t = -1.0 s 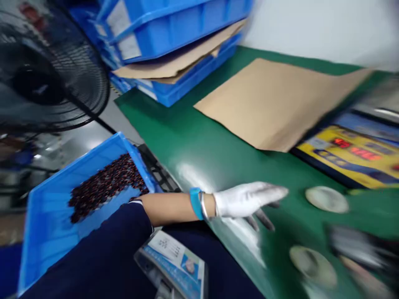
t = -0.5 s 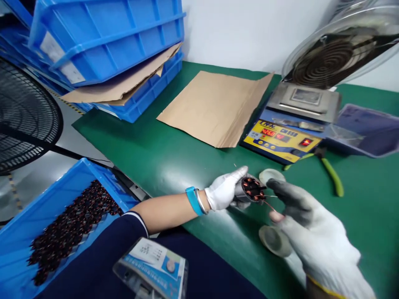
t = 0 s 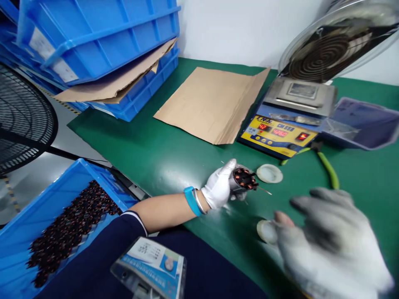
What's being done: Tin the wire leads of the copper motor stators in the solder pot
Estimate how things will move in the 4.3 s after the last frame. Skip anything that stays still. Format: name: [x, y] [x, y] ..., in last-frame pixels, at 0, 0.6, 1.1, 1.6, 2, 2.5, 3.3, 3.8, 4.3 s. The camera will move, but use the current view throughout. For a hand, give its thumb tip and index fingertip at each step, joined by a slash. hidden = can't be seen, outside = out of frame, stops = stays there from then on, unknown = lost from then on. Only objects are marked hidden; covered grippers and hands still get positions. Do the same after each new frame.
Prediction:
copper-wound motor stator: [243, 180] [260, 208] [261, 207] [261, 206] [275, 204] [312, 182] [298, 170] hidden hidden
left hand: [232, 161]/[252, 173] [239, 155]/[232, 177] [248, 162]/[263, 182] [261, 182]/[267, 214] [266, 216]/[257, 214] [250, 170]/[247, 179] [257, 178]/[252, 185] [260, 183]/[255, 185] [258, 181]/[256, 181]
right hand: [264, 212]/[273, 205] [281, 213]/[282, 209] unknown

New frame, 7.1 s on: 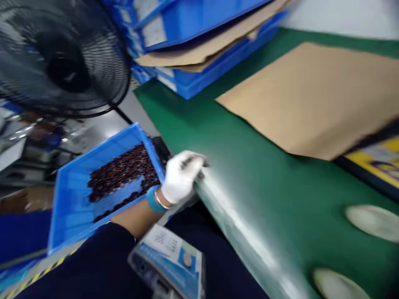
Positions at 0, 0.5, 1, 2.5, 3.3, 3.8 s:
copper-wound motor stator: hidden [359, 207] [379, 211] outside outside hidden
left hand: [203, 157]/[206, 161] [330, 173]/[362, 206] [349, 167]/[351, 193] [396, 200]/outside outside/[369, 256] [363, 192]/[348, 204]

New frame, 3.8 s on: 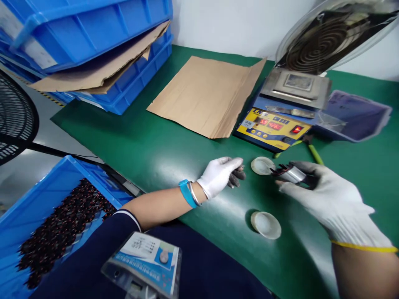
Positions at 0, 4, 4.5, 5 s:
copper-wound motor stator: hidden outside [343, 204] [253, 187]
left hand: [242, 158]/[239, 169] [128, 180]/[131, 178] [280, 226]/[263, 170] [257, 183]/[261, 174]

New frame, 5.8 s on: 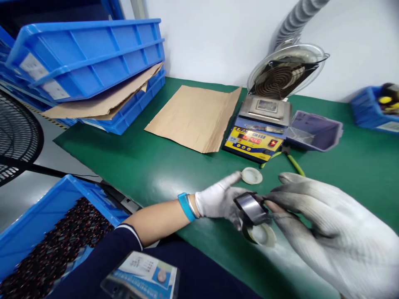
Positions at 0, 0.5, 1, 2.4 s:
copper-wound motor stator: [252, 208] [253, 204] hidden [272, 177]
left hand: [238, 170]/[248, 198] [288, 234]/[262, 198] [260, 197]/[241, 197] [234, 170]/[228, 179]

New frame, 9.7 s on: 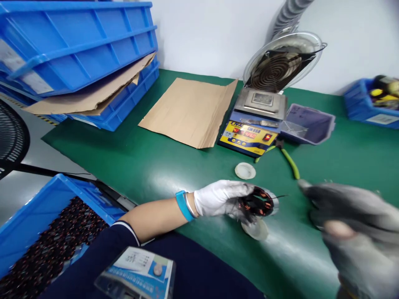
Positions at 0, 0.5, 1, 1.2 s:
copper-wound motor stator: [257, 203] [277, 206] [284, 203] [274, 200]
left hand: [254, 190]/[264, 196] [259, 195]/[245, 195] [263, 199]/[241, 198] [265, 196]/[244, 201]

